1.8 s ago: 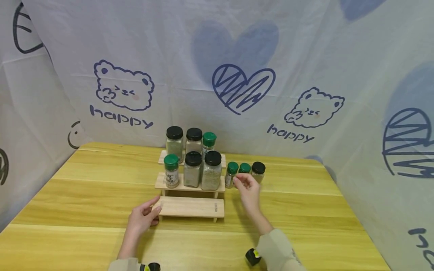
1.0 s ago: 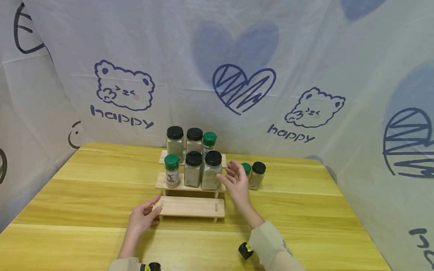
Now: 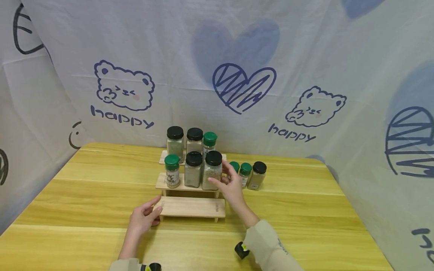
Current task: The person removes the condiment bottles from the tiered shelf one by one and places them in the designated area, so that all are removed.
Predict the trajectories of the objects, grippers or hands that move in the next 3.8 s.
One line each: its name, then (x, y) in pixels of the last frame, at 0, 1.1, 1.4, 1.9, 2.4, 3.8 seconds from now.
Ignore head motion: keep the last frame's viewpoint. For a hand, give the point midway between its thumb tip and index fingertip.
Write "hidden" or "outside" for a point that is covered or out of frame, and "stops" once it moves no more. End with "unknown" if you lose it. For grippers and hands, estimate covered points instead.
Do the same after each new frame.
large square spice jar with black lid: (212, 170) (214, 171) (220, 171) (231, 171) (237, 173) (236, 184)
right hand: (214, 167) (216, 167) (221, 168) (231, 168) (238, 170) (237, 181)

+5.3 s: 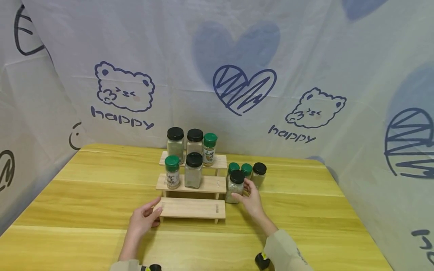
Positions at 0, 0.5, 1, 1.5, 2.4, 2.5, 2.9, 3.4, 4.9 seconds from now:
right hand: (235, 183) (240, 184) (241, 185) (241, 185) (223, 176) (221, 175) (209, 171) (203, 170) (197, 169)

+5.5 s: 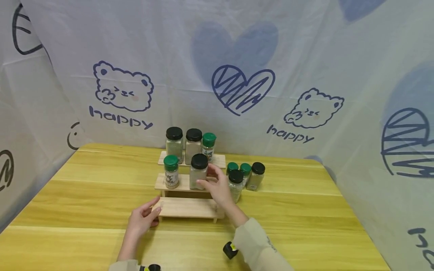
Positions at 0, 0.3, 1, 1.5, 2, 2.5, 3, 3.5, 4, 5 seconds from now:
square spice jar with black lid: (198, 172) (202, 172) (215, 178) (220, 182) (229, 187) (239, 190) (251, 191) (254, 189) (249, 188) (249, 187)
right hand: (201, 170) (205, 171) (216, 177) (222, 181) (228, 186) (238, 190) (249, 191) (252, 188) (249, 187) (248, 186)

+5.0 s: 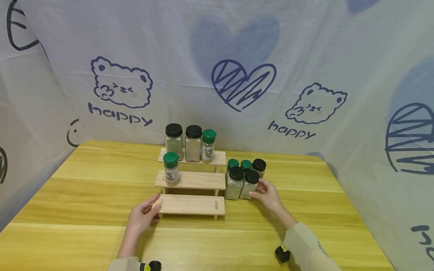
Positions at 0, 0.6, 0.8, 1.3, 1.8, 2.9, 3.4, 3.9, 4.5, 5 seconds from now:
right hand: (249, 183) (255, 184) (256, 186) (253, 188) (242, 191) (206, 180) (193, 172) (181, 166) (176, 167) (173, 168)

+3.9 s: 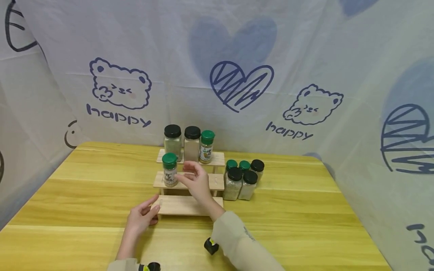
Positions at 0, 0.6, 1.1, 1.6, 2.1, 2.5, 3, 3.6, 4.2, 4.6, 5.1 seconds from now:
labelled spice shaker with green cap: (170, 170) (170, 170) (170, 170) (171, 170) (177, 170) (185, 171) (197, 172) (210, 182) (222, 189) (237, 192) (256, 195)
right hand: (180, 167) (175, 167) (172, 169) (172, 169) (177, 169) (185, 171) (196, 172) (209, 181) (220, 188) (232, 191) (251, 194)

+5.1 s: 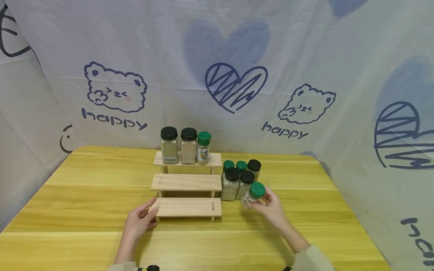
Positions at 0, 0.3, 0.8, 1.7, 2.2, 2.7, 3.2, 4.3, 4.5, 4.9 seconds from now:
labelled spice shaker with green cap: (253, 194) (262, 191) (262, 185) stops
right hand: (248, 193) (256, 190) (256, 185) (254, 185) (254, 184) (259, 187) (258, 189) (233, 180) (229, 177) (221, 169)

